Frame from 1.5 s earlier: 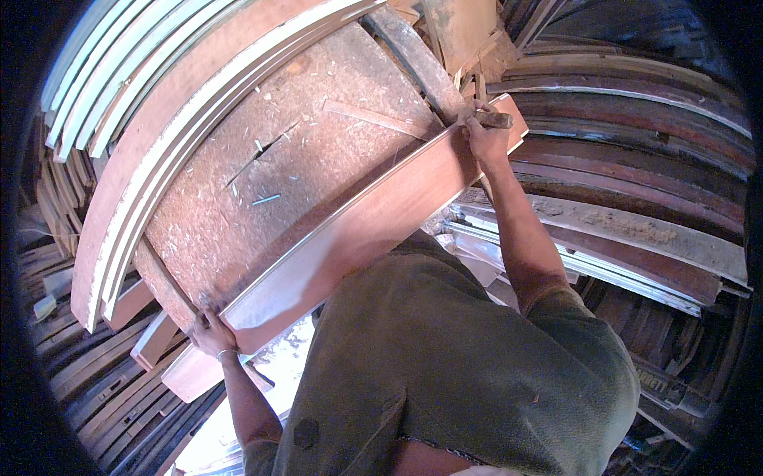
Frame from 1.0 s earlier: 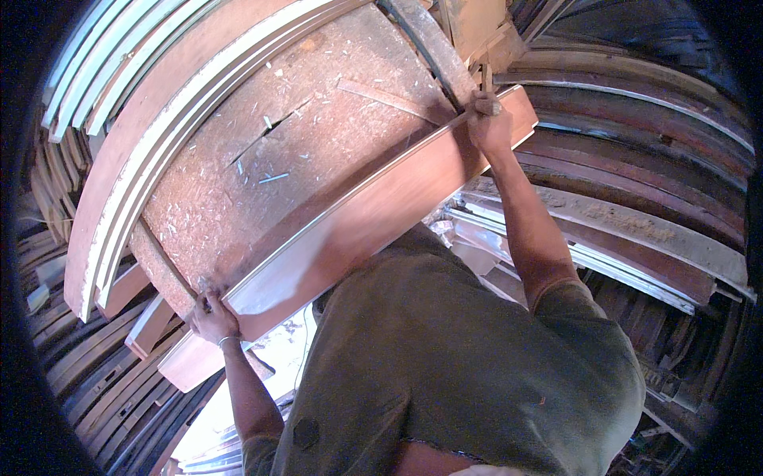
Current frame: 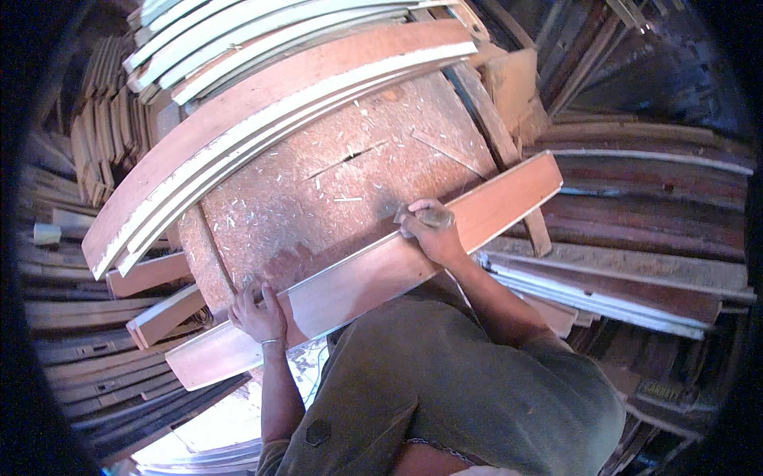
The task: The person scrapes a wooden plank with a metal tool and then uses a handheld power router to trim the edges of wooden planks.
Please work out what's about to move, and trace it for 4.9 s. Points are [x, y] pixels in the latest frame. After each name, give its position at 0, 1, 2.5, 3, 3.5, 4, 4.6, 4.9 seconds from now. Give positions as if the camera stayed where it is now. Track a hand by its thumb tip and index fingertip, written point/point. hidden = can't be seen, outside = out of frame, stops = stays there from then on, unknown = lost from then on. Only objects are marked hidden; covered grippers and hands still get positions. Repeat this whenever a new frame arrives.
metal scraper with wooden handle: [426, 218] [416, 186] [437, 194] [426, 153] [376, 176] [345, 234] [303, 268] [309, 268]
long reddish wooden plank: [367, 277] [383, 268] [388, 264] [382, 264] [363, 282] [362, 281] [353, 286] [362, 280]
left hand: [266, 285]/[256, 284] [311, 274]/[290, 280] [306, 282]/[286, 288] [304, 280]/[288, 284] [324, 308]/[307, 319] [286, 302]/[269, 310] stops
right hand: [403, 220]/[409, 206] [401, 186]/[392, 185] [412, 212]/[412, 197] [416, 154]/[398, 158] [367, 207]/[363, 203] [337, 245]/[323, 254] [296, 271]/[288, 283] [301, 268]/[297, 274]

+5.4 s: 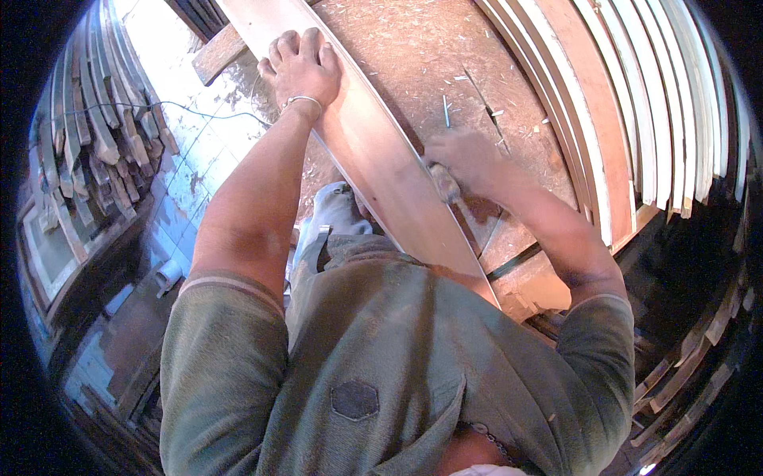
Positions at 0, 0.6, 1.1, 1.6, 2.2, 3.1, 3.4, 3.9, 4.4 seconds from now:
metal scraper with wooden handle: [441, 178] [515, 209] [510, 275] [507, 329] [500, 342] [498, 295] [457, 215] [438, 179] [456, 174]
long reddish wooden plank: [370, 137] [376, 152] [405, 200] [402, 206] [392, 205] [400, 203] [385, 179] [379, 173] [371, 157]
left hand: [324, 49]/[313, 30] [327, 44]/[311, 28] [378, 159]/[399, 115] [370, 160]/[388, 109] [357, 177]/[367, 118] [354, 85]/[324, 47] [366, 88]/[338, 58] [361, 91]/[337, 63] [339, 75]/[336, 49]
right hand: [440, 163]/[432, 160] [512, 216]/[516, 190] [506, 279]/[519, 271] [503, 322]/[498, 318] [507, 341]/[503, 334] [499, 299]/[499, 289] [457, 225]/[462, 213] [439, 189]/[447, 172] [451, 173]/[454, 170]

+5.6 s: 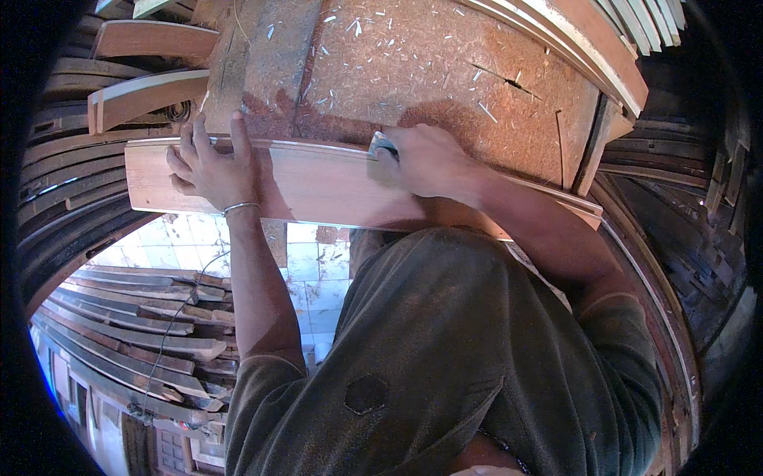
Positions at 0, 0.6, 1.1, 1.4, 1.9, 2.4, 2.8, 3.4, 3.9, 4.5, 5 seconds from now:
metal scraper with wooden handle: [385, 148] [522, 186] [444, 165] [457, 165] [548, 189] [625, 215] [605, 209] [588, 191] [546, 189] [552, 191] [552, 187]
long reddish wooden plank: [387, 190] [395, 191] [394, 195] [397, 194] [411, 197] [428, 197] [483, 206] [505, 205] [485, 199] stops
left hand: [240, 118]/[201, 116] [237, 119]/[197, 121] [236, 119]/[199, 118] [231, 122]/[199, 122] [228, 118]/[195, 122] [222, 110]/[187, 116] [429, 147]/[420, 133] [480, 168]/[471, 153] [449, 156]/[426, 143] [450, 154]/[426, 141] [448, 153]/[421, 140]
right hand: [384, 161]/[392, 156] [510, 187]/[518, 186] [442, 173]/[445, 170] [459, 176]/[464, 175] [543, 189]/[543, 187] [616, 214]/[615, 201] [590, 201]/[593, 197] [575, 187]/[578, 184] [536, 187]/[537, 185] [542, 190]/[543, 185] [543, 188]/[544, 187]

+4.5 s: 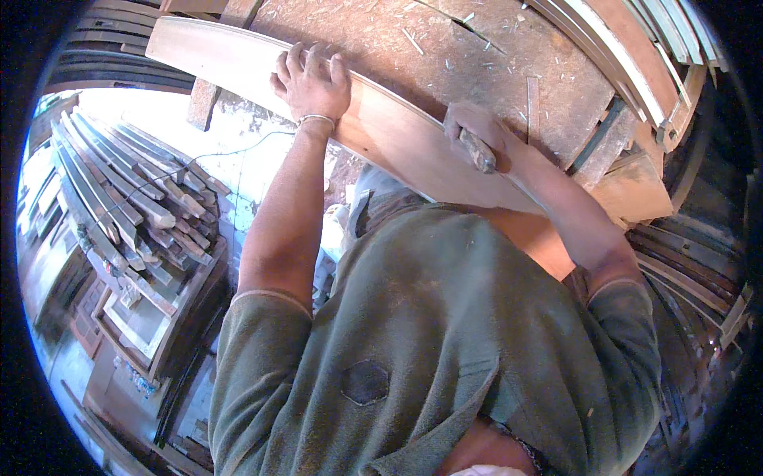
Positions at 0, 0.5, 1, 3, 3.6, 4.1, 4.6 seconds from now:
metal scraper with wooden handle: [473, 146] [472, 138] [515, 184] [565, 234] [590, 261] [587, 259] [541, 214]
long reddish wooden plank: [391, 131] [391, 131] [404, 139] [430, 155] [428, 153] stops
right hand: [454, 138]/[460, 133] [455, 133]/[457, 133] [500, 172]/[502, 175] [558, 223]/[566, 220] [582, 248]/[589, 246] [580, 241]/[580, 241] [547, 211]/[554, 208]

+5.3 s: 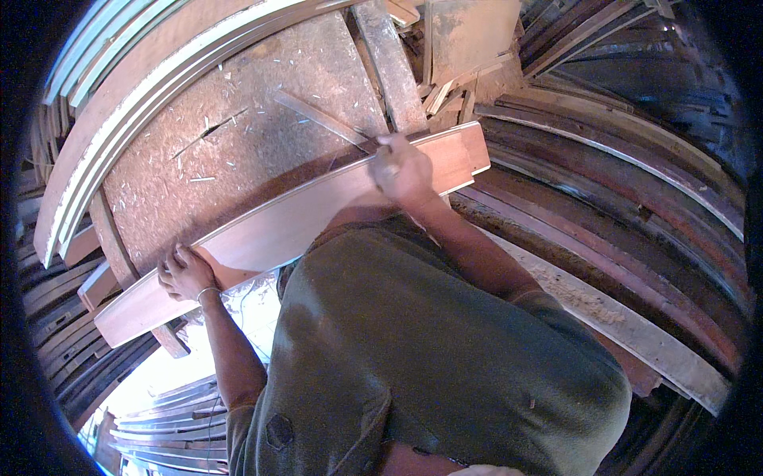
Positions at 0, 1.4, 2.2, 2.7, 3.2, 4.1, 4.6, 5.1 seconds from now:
metal scraper with wooden handle: [385, 159] [441, 143] [325, 195] [378, 167] [354, 174] [301, 197] [147, 273] [120, 285]
long reddish wooden plank: [298, 220] [278, 234] [269, 241] [261, 247] [259, 250] [210, 270] [183, 280] [172, 284]
left hand: [179, 244]/[170, 252] [111, 283]/[101, 290] [110, 283]/[101, 290] [108, 285]/[101, 290] [109, 282]/[104, 286] [111, 281]/[106, 280] [110, 283]/[106, 278] [102, 319]/[100, 318]
right hand: [387, 151]/[391, 141] [414, 143]/[420, 138] [315, 189]/[319, 179] [352, 165]/[363, 157] [338, 168]/[348, 159] [281, 192]/[290, 190] [143, 278]/[141, 265] [114, 288]/[116, 270]

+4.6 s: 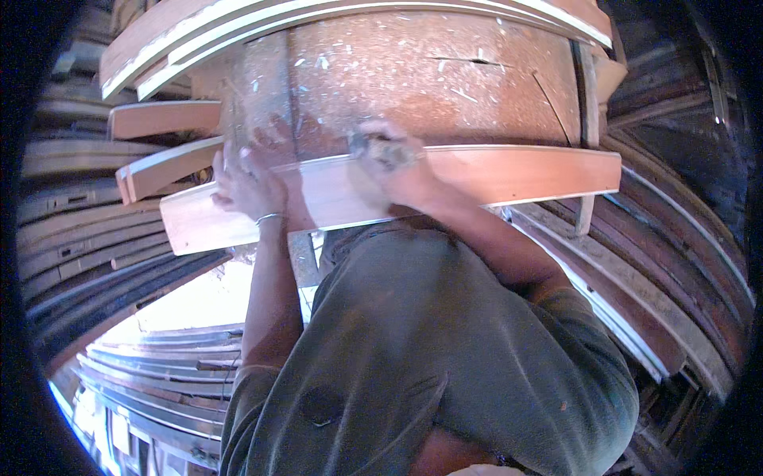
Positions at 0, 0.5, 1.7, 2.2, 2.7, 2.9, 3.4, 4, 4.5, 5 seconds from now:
metal scraper with wooden handle: [381, 149] [374, 137] [213, 159] [325, 140] [470, 142] [517, 148] [533, 234] [474, 274] [446, 278] [445, 275]
long reddish wooden plank: [399, 182] [371, 183] [289, 198] [333, 188] [365, 179] [397, 172] [456, 172] [491, 158] [497, 112] [494, 64]
left hand: [247, 150]/[230, 143] [182, 204]/[170, 205] [184, 213]/[173, 213] [180, 217]/[171, 218] [176, 215]/[167, 217] [175, 216]/[158, 225] [419, 184]/[411, 120] [426, 201]/[452, 137] [433, 144]/[458, 82] [437, 89]/[459, 42]
right hand: [367, 153]/[372, 136] [378, 133]/[362, 117] [180, 176]/[192, 162] [284, 153]/[286, 140] [443, 141]/[453, 132] [497, 135]/[502, 136] [564, 215]/[551, 216] [491, 261]/[483, 264] [458, 274]/[455, 278] [455, 274]/[456, 280]

